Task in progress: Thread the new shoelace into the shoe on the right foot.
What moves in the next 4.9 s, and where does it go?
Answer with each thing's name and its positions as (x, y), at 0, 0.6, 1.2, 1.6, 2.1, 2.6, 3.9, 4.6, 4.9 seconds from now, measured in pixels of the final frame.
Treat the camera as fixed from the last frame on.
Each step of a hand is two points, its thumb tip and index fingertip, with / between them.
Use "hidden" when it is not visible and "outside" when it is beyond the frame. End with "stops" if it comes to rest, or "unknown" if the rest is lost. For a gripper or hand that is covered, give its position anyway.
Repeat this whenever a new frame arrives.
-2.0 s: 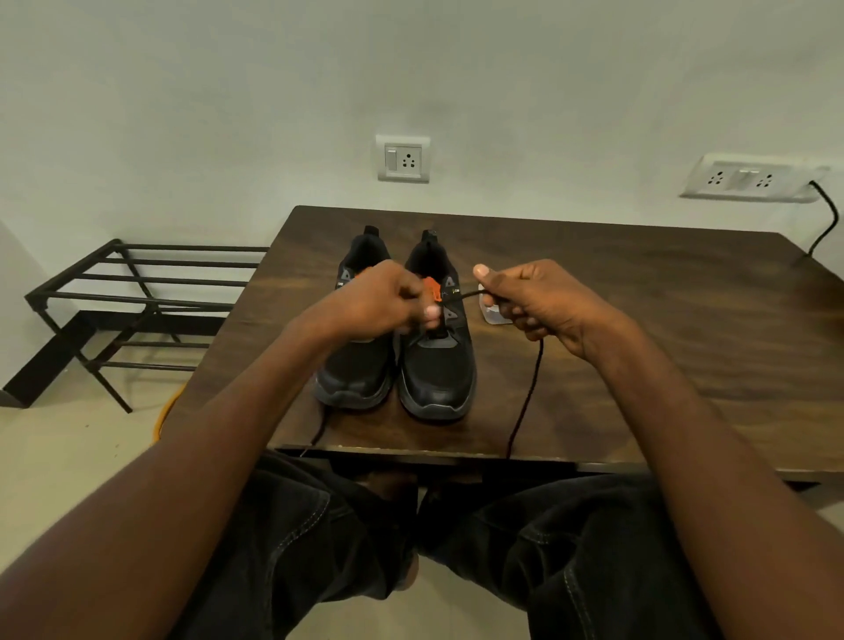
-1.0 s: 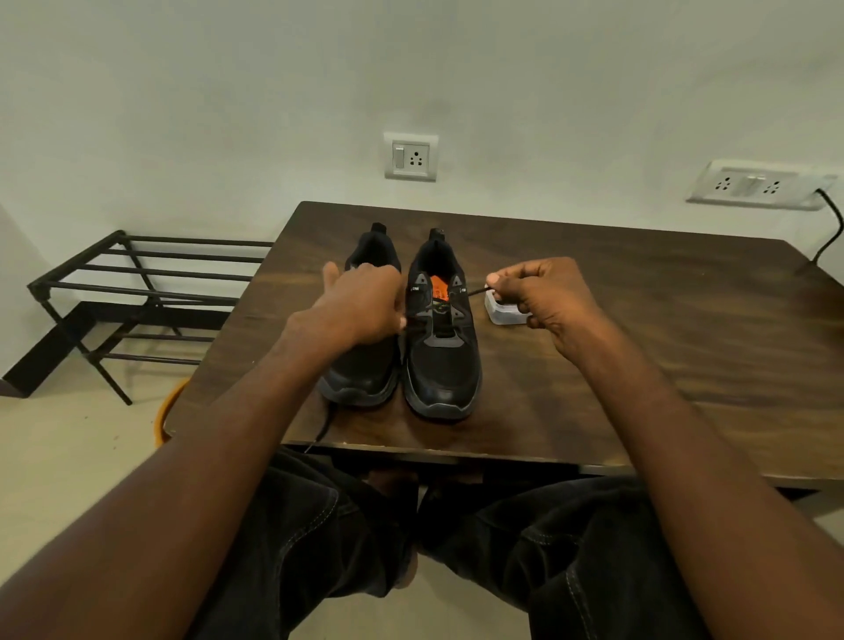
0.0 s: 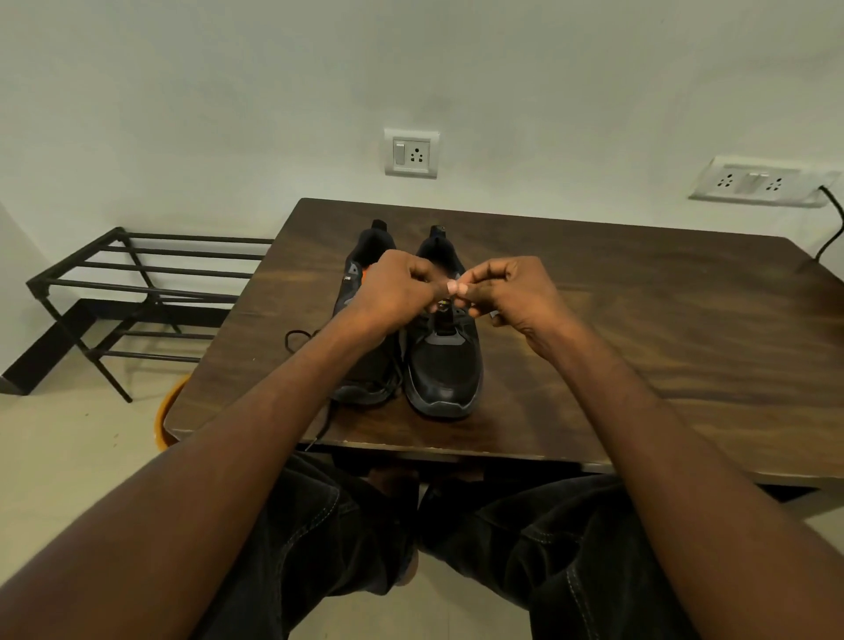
black shoelace: (448, 301) (444, 307) (456, 308) (454, 307) (454, 308) (457, 308) (461, 315) (482, 324) (460, 324)
left hand: (450, 284)/(451, 289) (438, 296)/(433, 295) (448, 313)/(447, 310) (444, 310)/(444, 305) (448, 312)/(453, 314) (451, 313)/(456, 321) (438, 313)/(444, 308) (428, 326)/(443, 308) (419, 349)/(432, 315)
right hand: (461, 288)/(461, 289) (443, 299)/(465, 311) (457, 303)/(471, 313) (457, 299)/(471, 310) (457, 301)/(470, 308) (456, 300)/(471, 306) (468, 317)/(473, 322) (489, 305)/(487, 308) (462, 322)/(466, 329)

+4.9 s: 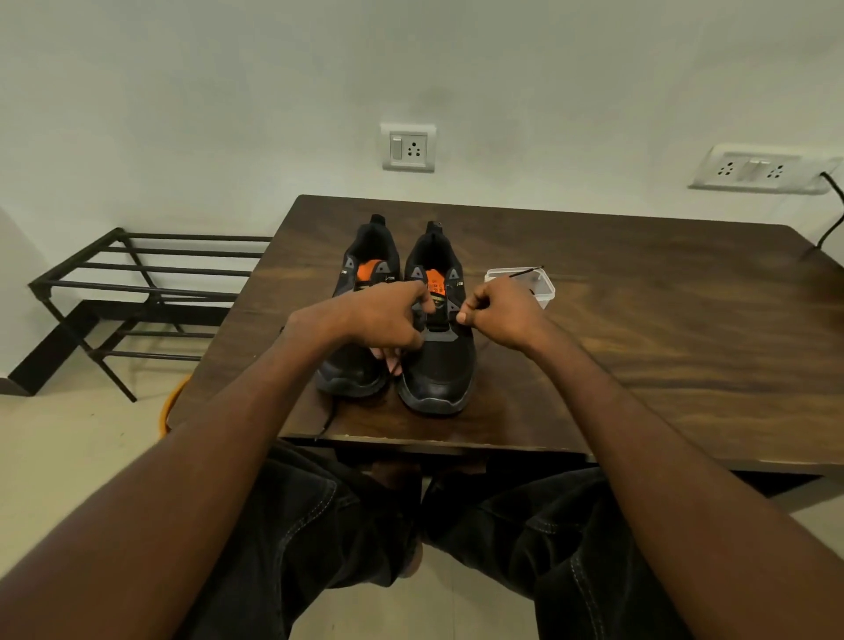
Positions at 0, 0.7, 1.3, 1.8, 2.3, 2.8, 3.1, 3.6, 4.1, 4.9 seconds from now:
black shoelace: (459, 318) (480, 314) (492, 301) (468, 311) (462, 309) (485, 326) (468, 309) (498, 308) (520, 352) (514, 357)
left hand: (418, 343)/(430, 310) (425, 291)/(411, 309) (426, 303)/(438, 297) (413, 310)/(432, 314) (414, 310)/(425, 282) (408, 310)/(419, 306) (409, 313)/(418, 306) (405, 314)/(417, 306) (407, 313)/(419, 305) (423, 314)/(436, 292)
right hand: (461, 315)/(465, 323) (499, 307)/(479, 312) (526, 285)/(529, 289) (469, 304)/(478, 314) (470, 307)/(474, 317) (481, 317)/(478, 318) (466, 304)/(472, 310) (524, 289)/(527, 288) (478, 306)/(493, 320) (472, 315)/(472, 321)

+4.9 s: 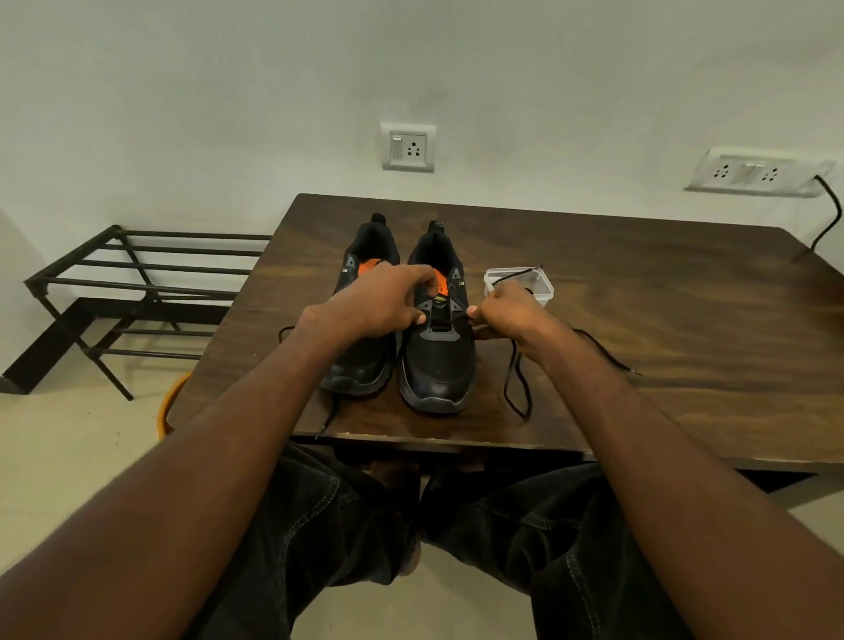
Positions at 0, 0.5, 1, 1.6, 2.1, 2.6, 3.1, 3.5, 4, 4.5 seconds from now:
black shoelace: (513, 356) (487, 303) (471, 304) (476, 260) (483, 321) (486, 328) (492, 341) (434, 302) stops
left hand: (423, 313)/(436, 291) (437, 219)/(475, 270) (463, 247)/(466, 266) (435, 238)/(438, 243) (432, 241)/(431, 250) (435, 257)/(438, 264) (416, 302)/(440, 280) (412, 301)/(428, 285) (412, 299)/(426, 283) (408, 299)/(417, 293)
right hand: (471, 314)/(472, 320) (466, 228)/(466, 217) (519, 256)/(511, 242) (482, 270)/(477, 272) (469, 265)/(459, 264) (444, 277)/(437, 271) (446, 294)/(438, 287) (435, 301)/(429, 295) (434, 310)/(424, 306) (432, 303)/(427, 305)

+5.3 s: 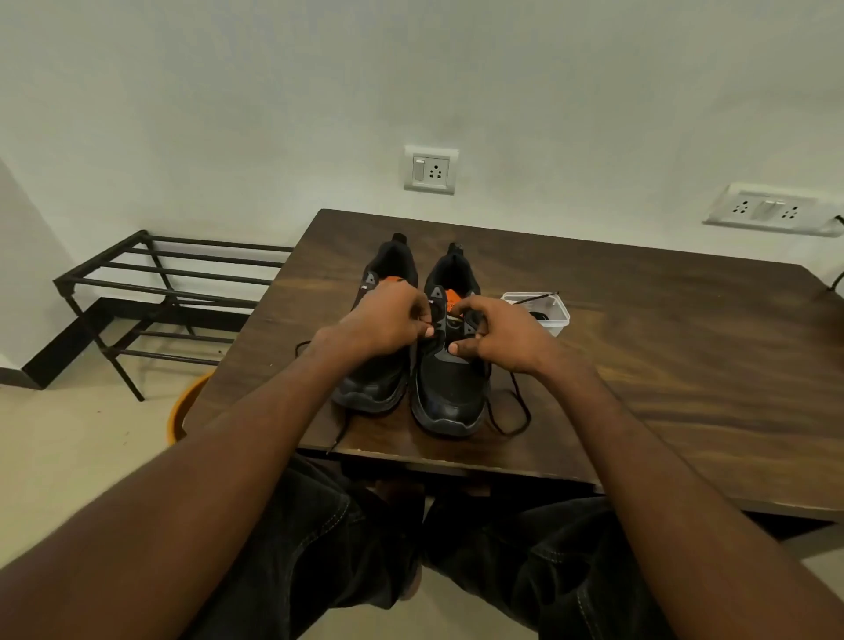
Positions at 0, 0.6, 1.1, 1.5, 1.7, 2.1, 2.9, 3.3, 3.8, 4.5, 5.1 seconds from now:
black shoelace: (451, 321) (448, 322) (446, 320) (445, 317) (444, 321) (434, 304) (417, 298) (463, 309) (505, 284) (495, 313) (457, 330)
left hand: (429, 328)/(428, 328) (433, 318)/(437, 316) (431, 321)/(429, 321) (437, 295)/(426, 292) (437, 316)/(431, 320) (427, 308)/(428, 301) (396, 300)/(398, 285) (388, 269)/(395, 240) (431, 306)/(437, 306) (450, 302)/(451, 302) (474, 306)/(473, 308)
right hand: (449, 347)/(453, 311) (451, 361)/(454, 307) (451, 361)/(454, 308) (453, 365)/(452, 310) (452, 365)/(454, 319) (453, 366)/(460, 333) (423, 330)/(439, 342) (473, 276)/(490, 293) (538, 267)/(534, 266) (514, 302)/(500, 305) (491, 302)/(480, 299)

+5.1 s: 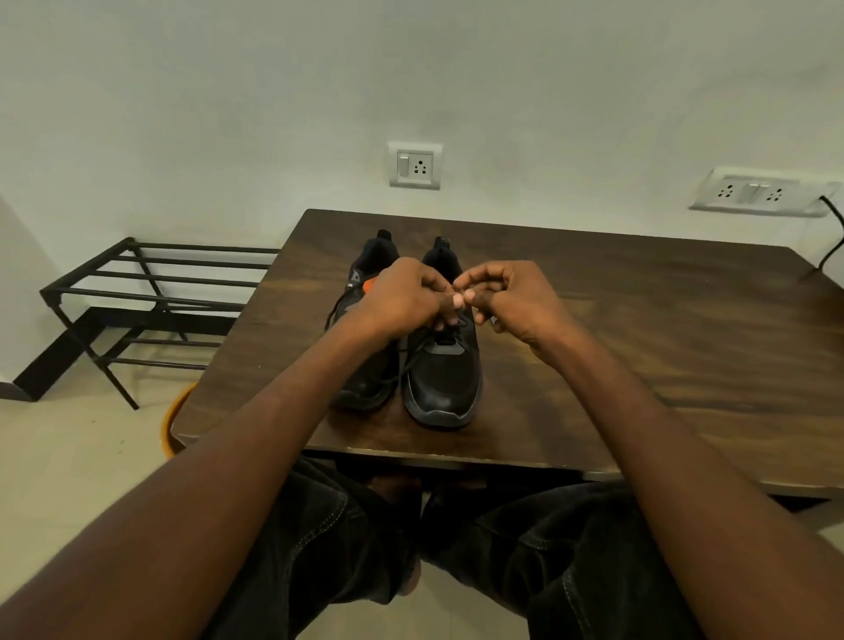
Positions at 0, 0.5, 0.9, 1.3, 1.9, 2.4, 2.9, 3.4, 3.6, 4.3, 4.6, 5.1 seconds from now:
black shoelace: (442, 323) (438, 312) (444, 315) (446, 317) (449, 317) (453, 315) (488, 294) (489, 289) (492, 303) (452, 328) (461, 324) (505, 350)
left hand: (457, 299)/(456, 300) (433, 298)/(435, 304) (427, 312)/(436, 319) (439, 315)/(444, 317) (443, 315)/(439, 313) (439, 306)/(445, 310) (407, 306)/(434, 308) (414, 303)/(432, 308) (413, 303)/(434, 305) (414, 307)/(433, 290) (421, 316)/(425, 311) (426, 312)/(422, 316)
right hand: (475, 294)/(464, 291) (438, 298)/(463, 296) (446, 300)/(462, 300) (446, 299)/(462, 299) (444, 297)/(461, 299) (451, 301)/(461, 311) (520, 276)/(517, 284) (516, 271)/(511, 278) (526, 278)/(531, 260) (453, 331)/(466, 340) (464, 318)/(476, 327) (472, 318)/(468, 324)

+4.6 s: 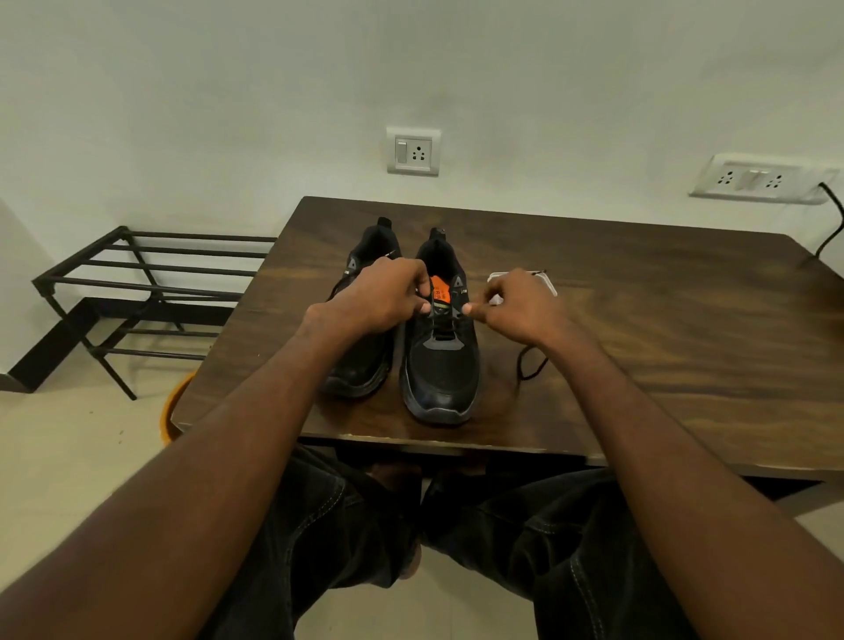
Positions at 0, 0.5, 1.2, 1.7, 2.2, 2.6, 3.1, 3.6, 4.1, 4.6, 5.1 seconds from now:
black shoelace: (462, 311) (506, 337) (481, 288) (468, 276) (491, 337) (497, 348) (439, 309) stops
left hand: (422, 304)/(426, 298) (427, 299)/(422, 303) (418, 239)/(426, 243) (424, 260)/(430, 264) (430, 267)/(431, 264) (408, 290)/(441, 276) (413, 296)/(431, 284) (411, 299)/(431, 283) (414, 299)/(433, 283) (416, 300)/(419, 289) (418, 290)/(423, 296)
right hand: (465, 306)/(477, 314) (472, 306)/(469, 311) (535, 297)/(541, 298) (471, 282)/(463, 278) (434, 287)/(433, 276) (455, 292)/(443, 283) (447, 296)/(443, 285) (433, 300)/(431, 295) (438, 304)/(430, 296) (437, 305)/(429, 309) (438, 300)/(433, 302)

